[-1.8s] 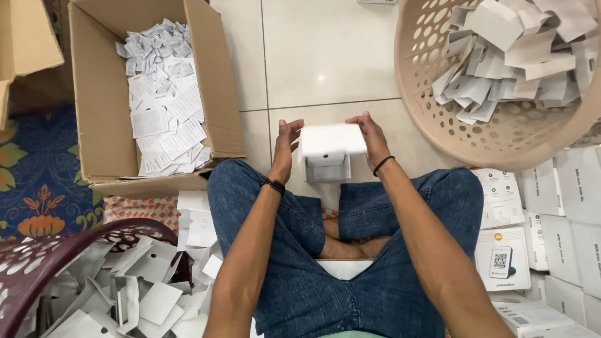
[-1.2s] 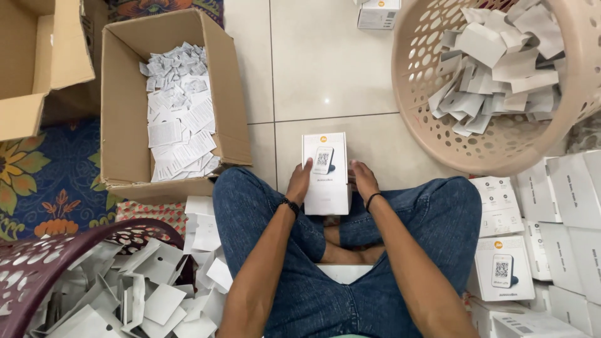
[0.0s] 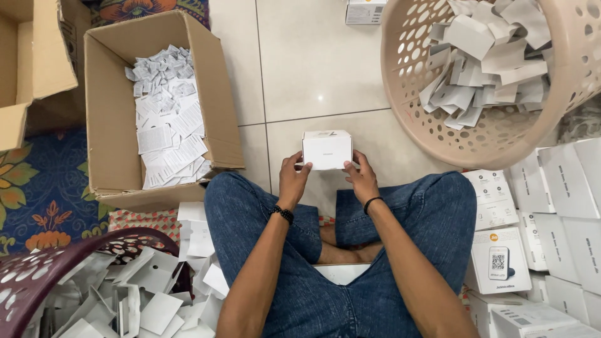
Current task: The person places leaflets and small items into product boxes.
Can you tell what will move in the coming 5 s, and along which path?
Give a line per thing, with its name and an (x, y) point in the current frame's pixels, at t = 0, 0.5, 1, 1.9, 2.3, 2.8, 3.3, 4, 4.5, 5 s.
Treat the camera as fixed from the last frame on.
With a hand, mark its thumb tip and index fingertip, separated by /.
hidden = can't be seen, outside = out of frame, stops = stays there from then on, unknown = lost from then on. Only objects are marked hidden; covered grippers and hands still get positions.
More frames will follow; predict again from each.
white product box: (327, 150) (323, 151) (330, 116) (370, 10) stops
white product box: (490, 198) (490, 198) (490, 198) (490, 198) (490, 198) (490, 198) (490, 198) (490, 198) (479, 217) (514, 206)
white product box: (500, 261) (500, 261) (500, 261) (500, 261) (500, 261) (500, 261) (500, 261) (524, 271) (527, 275) (527, 275)
left hand: (310, 165)/(300, 152) (299, 155)/(301, 160) (299, 136)/(299, 134) (315, 159)/(299, 126) (305, 166)/(298, 133) (315, 180)/(303, 164) (281, 167)/(273, 158) (509, 268)/(511, 254) (484, 247)/(448, 226) (530, 256)/(502, 212)
right hand: (345, 163)/(351, 151) (351, 155)/(345, 157) (346, 131)/(346, 133) (340, 84)/(344, 82) (342, 178)/(347, 174) (328, 184)/(334, 177) (291, 185)/(290, 174) (506, 274)/(526, 271) (487, 231)/(499, 224) (534, 220)/(535, 216)

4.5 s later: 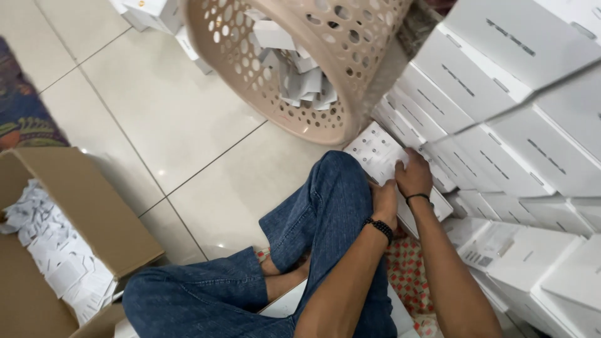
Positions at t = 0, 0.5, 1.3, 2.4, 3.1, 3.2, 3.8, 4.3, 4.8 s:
white product box: (377, 155) (382, 136) (320, 169) (204, 196) (216, 191) (215, 189) (204, 186) (232, 178) (214, 187)
left hand: (392, 179)/(362, 176) (406, 174)/(369, 149) (299, 204)/(282, 178) (211, 209)/(172, 218) (208, 225)/(201, 211) (204, 227)/(195, 210) (161, 166)/(144, 133) (250, 209)/(239, 202) (219, 222)/(201, 204)
right hand: (396, 161)/(404, 148) (416, 132)/(419, 128) (359, 176)/(364, 147) (237, 217)/(234, 189) (244, 203)/(268, 164) (253, 194)/(275, 158) (260, 201)/(268, 198) (259, 203)/(263, 186) (239, 204)/(238, 183)

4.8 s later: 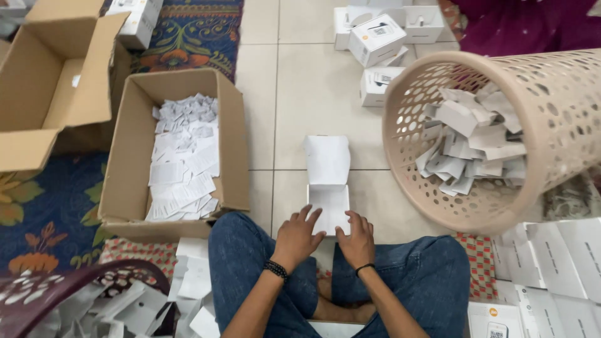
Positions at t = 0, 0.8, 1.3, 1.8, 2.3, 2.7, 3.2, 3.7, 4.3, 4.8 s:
leaflet with QR code: hidden hidden (202, 178) (227, 191) (243, 183) (240, 183) (280, 185) (364, 217) (341, 220) (335, 209)
white leaflet with round logo: hidden hidden hidden hidden hidden (206, 159) (248, 183) (347, 215) hidden hidden
left hand: (323, 233)/(319, 209) (218, 193)/(206, 173) (191, 177)/(184, 176) (194, 182)/(201, 187) (219, 189)/(211, 178) (193, 174)/(187, 176) (248, 207)/(241, 195) (344, 231)/(341, 227) (327, 222)/(329, 216) (298, 211)/(297, 201)
right hand: (337, 229)/(347, 213) (223, 204)/(223, 190) (221, 202)/(223, 192) (223, 203)/(226, 200) (237, 190)/(239, 190) (236, 195)/(237, 192) (274, 203)/(268, 196) (355, 227)/(349, 219) (348, 226)/(347, 220) (347, 213)/(358, 196)

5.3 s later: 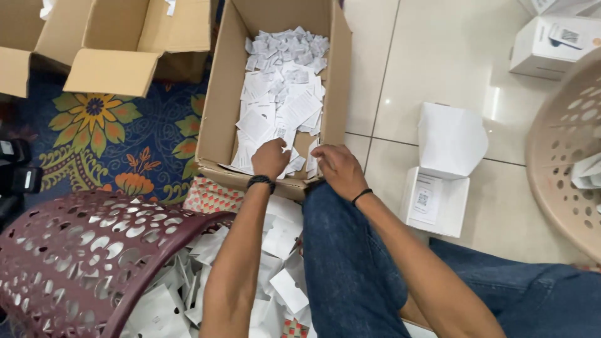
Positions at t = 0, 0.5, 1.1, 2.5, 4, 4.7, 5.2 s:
white cardboard insert with cutout: hidden hidden hidden (594, 172) (421, 208) (426, 192) (426, 192)
folded white cardboard insert: hidden hidden hidden hidden hidden (280, 248) (269, 227)
left hand: (287, 152)/(284, 146) (300, 153)/(301, 151) (296, 138)/(298, 130) (480, 281)/(487, 264) (422, 190)/(432, 182) (284, 277)/(276, 265) (270, 241)/(256, 227)
right hand: (321, 161)/(316, 153) (346, 181)/(344, 166) (373, 215)/(368, 206) (584, 188)/(600, 180) (423, 261)/(428, 243) (315, 270)/(310, 263) (270, 297)/(266, 289)

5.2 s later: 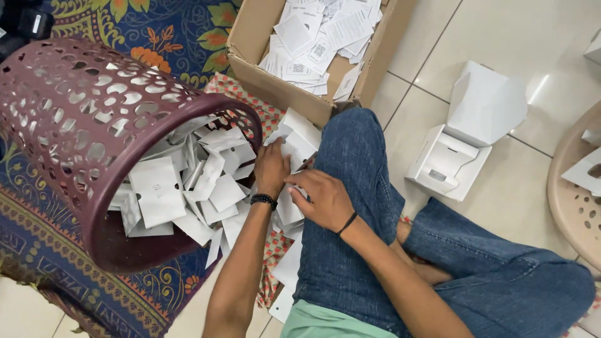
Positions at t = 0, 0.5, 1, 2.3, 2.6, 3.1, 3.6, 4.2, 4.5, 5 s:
white product box: (451, 157) (451, 157) (451, 157) (451, 157) (462, 163) (449, 163) (445, 165) (463, 173) (438, 179) (485, 176)
folded white cardboard insert: (296, 139) (315, 166) (507, 172) (462, 172) (449, 171) (451, 163) (441, 168) hidden hidden hidden
left hand: (288, 156)/(279, 138) (288, 167)/(285, 146) (470, 195)/(490, 139) (442, 171)/(455, 147) (428, 169)/(438, 155) (434, 166)/(441, 162) (446, 107)/(437, 116) (457, 139)/(445, 135) (433, 167)/(414, 149) (454, 146)/(446, 146)
right hand: (291, 192)/(288, 183) (352, 166)/(369, 140) (528, 182)/(523, 171) (457, 191)/(489, 181) (450, 194)/(479, 181) (444, 203)/(469, 181) (502, 143)/(480, 140) (517, 165)/(490, 158) (454, 181)/(453, 183) (533, 199)/(497, 183)

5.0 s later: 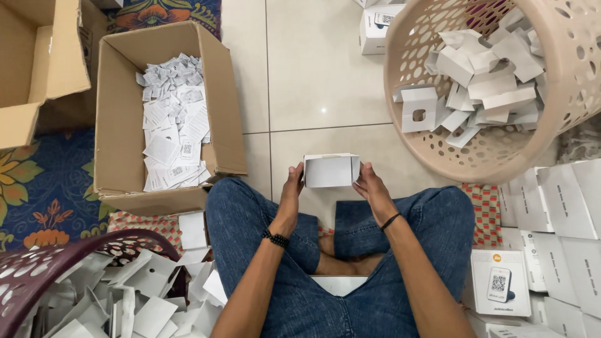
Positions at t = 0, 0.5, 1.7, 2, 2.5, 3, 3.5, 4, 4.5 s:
white product box: (331, 170) (331, 169) (336, 109) outside outside stops
white product box: (500, 283) (500, 283) (500, 283) (500, 283) (500, 283) (500, 283) (500, 297) (487, 297) (510, 254)
left hand: (291, 167)/(302, 164) (298, 167)/(303, 165) (308, 162)/(298, 152) (320, 186)/(304, 155) (320, 187)/(304, 155) (394, 197)/(392, 179) (497, 284)/(503, 257) (490, 285)/(484, 267) (513, 278)/(514, 247)
right hand: (369, 164)/(356, 163) (364, 165)/(355, 162) (355, 123)/(348, 126) (395, 0)/(389, 11) (365, 133)/(359, 133) (469, 254)/(465, 246) (489, 318)/(505, 322) (483, 321)/(491, 324) (510, 289)/(515, 279)

